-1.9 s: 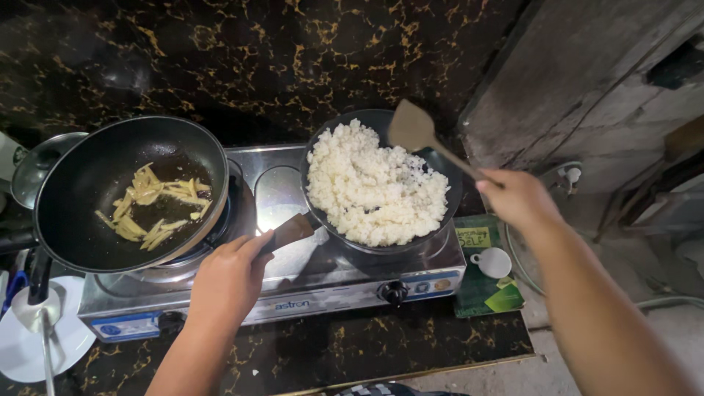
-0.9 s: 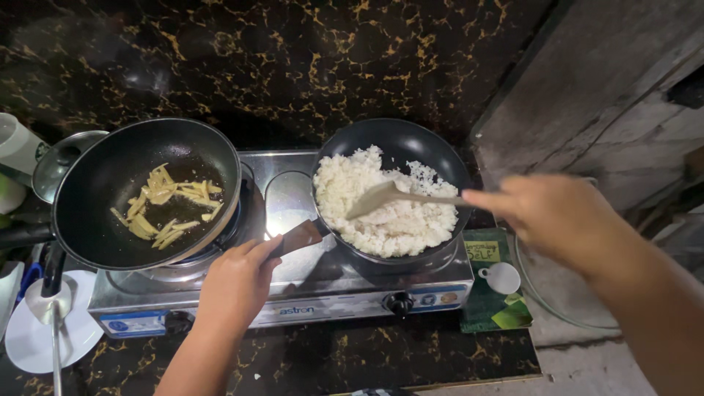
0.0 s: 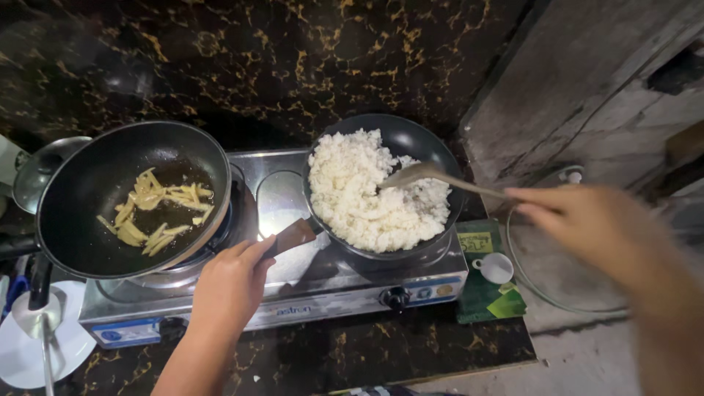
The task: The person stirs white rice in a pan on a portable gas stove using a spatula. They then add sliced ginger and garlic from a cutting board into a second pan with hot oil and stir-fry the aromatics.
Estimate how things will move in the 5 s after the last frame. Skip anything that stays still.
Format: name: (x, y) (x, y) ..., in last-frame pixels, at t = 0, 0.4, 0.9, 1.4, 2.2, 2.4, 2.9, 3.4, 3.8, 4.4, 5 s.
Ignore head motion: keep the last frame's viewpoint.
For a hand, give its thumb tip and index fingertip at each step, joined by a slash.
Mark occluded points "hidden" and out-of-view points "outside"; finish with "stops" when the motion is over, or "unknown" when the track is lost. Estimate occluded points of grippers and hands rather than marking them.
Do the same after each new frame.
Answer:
gray-brown spatula: (442, 177) (441, 195) (450, 201) (447, 214) (404, 180) (413, 194) (374, 155) (398, 192) (408, 152) (402, 188) (459, 179)
right hand: (530, 217)/(519, 202) (526, 229)/(515, 220) (524, 235)/(514, 222) (512, 249)/(508, 230) (461, 217)/(453, 206) (468, 224)/(459, 207) (412, 179)/(405, 167) (447, 225)/(439, 201) (455, 188)/(444, 169) (463, 220)/(444, 198) (492, 237)/(494, 215)

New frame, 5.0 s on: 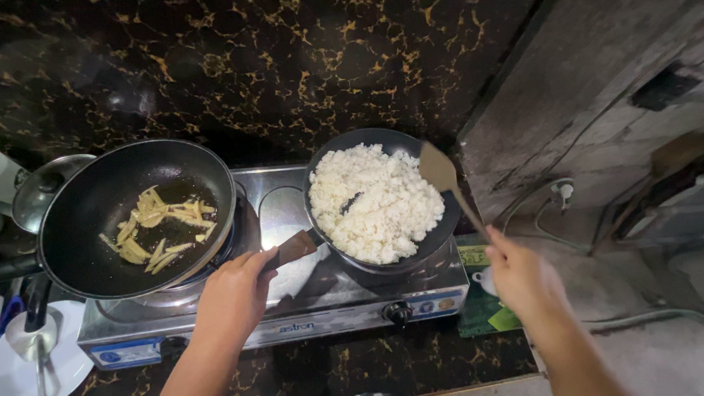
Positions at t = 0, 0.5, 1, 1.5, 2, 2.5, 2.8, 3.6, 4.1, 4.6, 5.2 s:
gray-brown spatula: (455, 192) (414, 201) (408, 209) (399, 181) (412, 192) (415, 196) (403, 208) (429, 239) (406, 214) (432, 225) (402, 196)
right hand: (489, 250)/(491, 228) (452, 258)/(448, 231) (468, 269)/(454, 238) (451, 225)/(436, 201) (486, 230)/(458, 212) (507, 234)/(466, 207) (481, 245)/(443, 218) (533, 277)/(487, 251) (484, 270)/(452, 240) (526, 265)/(485, 241) (490, 228)/(445, 205)

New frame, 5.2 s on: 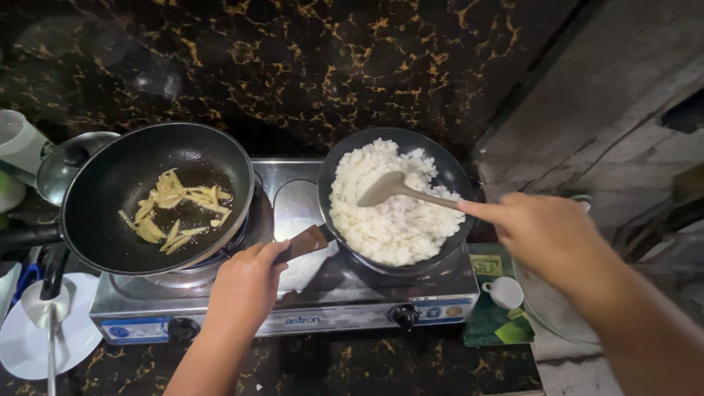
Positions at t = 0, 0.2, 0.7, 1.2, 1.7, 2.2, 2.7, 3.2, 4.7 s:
gray-brown spatula: (416, 194) (410, 200) (425, 172) (415, 208) (478, 198) (426, 205) (422, 213) (398, 220) (450, 229)
right hand: (502, 230)/(458, 205) (484, 243)/(448, 216) (471, 212)/(452, 186) (481, 256)/(450, 223) (502, 268)/(504, 236) (451, 257)/(446, 235) (467, 288)/(457, 249) (453, 265)/(440, 240) (515, 272)/(504, 248)

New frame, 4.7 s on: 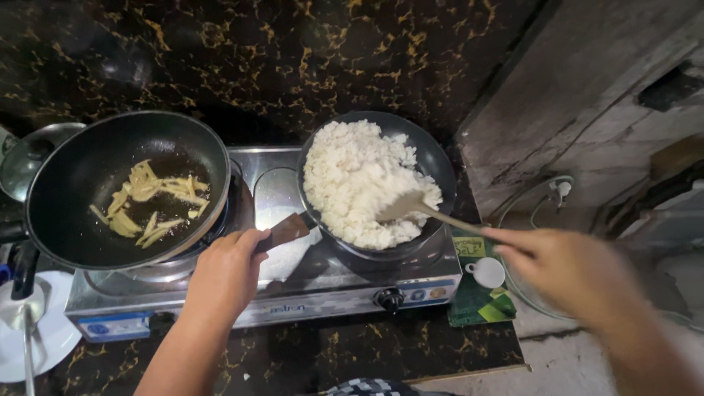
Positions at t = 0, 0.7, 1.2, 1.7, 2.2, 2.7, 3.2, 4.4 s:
gray-brown spatula: (433, 213) (403, 191) (389, 173) (376, 154) (399, 186) (415, 199) (455, 212) (434, 182)
right hand: (496, 254)/(486, 231) (453, 237)/(444, 218) (424, 207)/(418, 190) (412, 187)/(406, 172) (442, 226)/(436, 207) (465, 239)/(462, 221) (543, 266)/(529, 246) (484, 235)/(480, 213)

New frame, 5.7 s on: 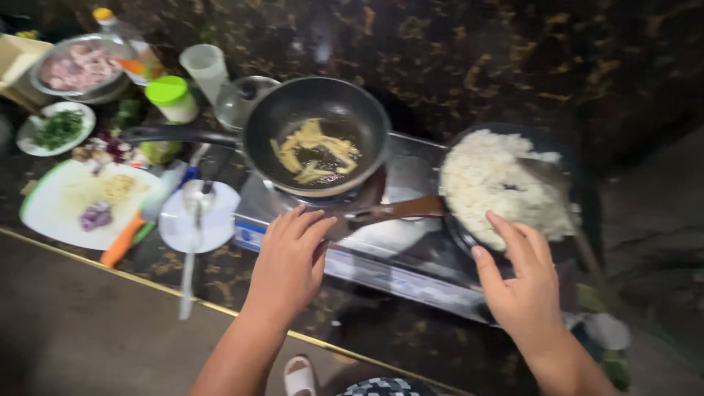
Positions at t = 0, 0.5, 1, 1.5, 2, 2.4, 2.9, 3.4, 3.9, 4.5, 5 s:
long metal ladle: (192, 244) (199, 240) (220, 243) (174, 228) (405, 132) (352, 148) (399, 168) (346, 180) (350, 200) (373, 154) (351, 177)
left hand: (325, 246)/(330, 218) (176, 265)/(174, 258) (204, 285)/(197, 292) (179, 314)/(178, 292) (151, 233)/(152, 227) (174, 168)/(166, 140) (179, 153)/(178, 127) (175, 146)/(178, 127) stops
right hand: (477, 251)/(492, 215) (236, 297)/(235, 284) (204, 294)/(214, 289) (159, 301)/(169, 305) (417, 182)/(417, 186) (354, 163)/(351, 150) (381, 202)/(386, 182) (326, 200)/(330, 185) (342, 235)/(346, 214) (349, 174)/(356, 159) (343, 218)/(342, 187)

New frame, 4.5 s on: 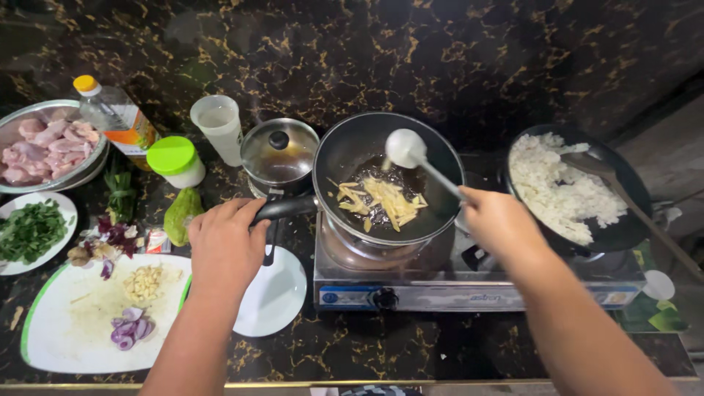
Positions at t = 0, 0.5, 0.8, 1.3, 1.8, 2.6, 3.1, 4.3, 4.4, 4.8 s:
long metal ladle: (436, 175) (423, 202) (462, 190) (430, 202) (436, 180) (472, 191) (435, 209) (419, 194) (417, 195) (402, 168)
left hand: (266, 225)/(261, 201) (265, 225)/(261, 203) (265, 224)/(261, 202) (267, 224)/(262, 201) (270, 226)/(261, 202) (263, 217)/(255, 194) (263, 216)/(257, 191) (259, 217)/(256, 190) (258, 220)/(254, 190) (263, 256)/(257, 233)
right hand: (468, 205)/(459, 187) (486, 250)/(464, 219) (523, 240)/(502, 213) (486, 246)/(468, 221) (475, 215)/(461, 198) (527, 236)/(510, 210) (473, 241)/(467, 228) (468, 243)/(449, 214) (470, 242)/(453, 216) (462, 222)/(451, 193)

